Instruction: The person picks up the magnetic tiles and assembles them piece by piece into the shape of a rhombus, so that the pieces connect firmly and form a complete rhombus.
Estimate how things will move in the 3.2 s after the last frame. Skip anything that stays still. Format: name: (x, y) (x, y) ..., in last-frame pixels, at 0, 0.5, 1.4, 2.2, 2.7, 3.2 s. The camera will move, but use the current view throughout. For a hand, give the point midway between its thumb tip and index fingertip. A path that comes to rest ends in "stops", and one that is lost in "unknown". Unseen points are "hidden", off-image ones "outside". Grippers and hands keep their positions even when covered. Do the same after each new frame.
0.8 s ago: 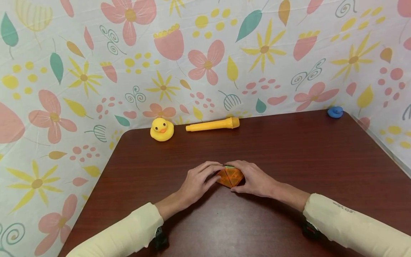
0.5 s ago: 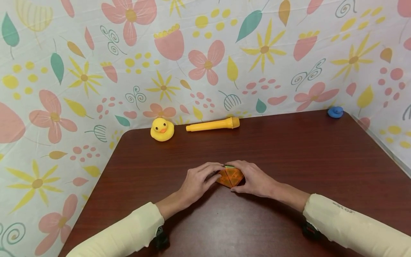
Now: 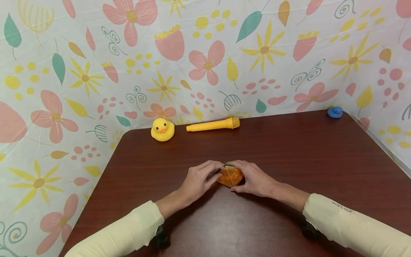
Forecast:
left hand: (231, 173) (230, 172) (230, 173) (227, 176) (223, 177) (223, 177)
right hand: (235, 177) (235, 177) (236, 176) (247, 172) (251, 171) (252, 171)

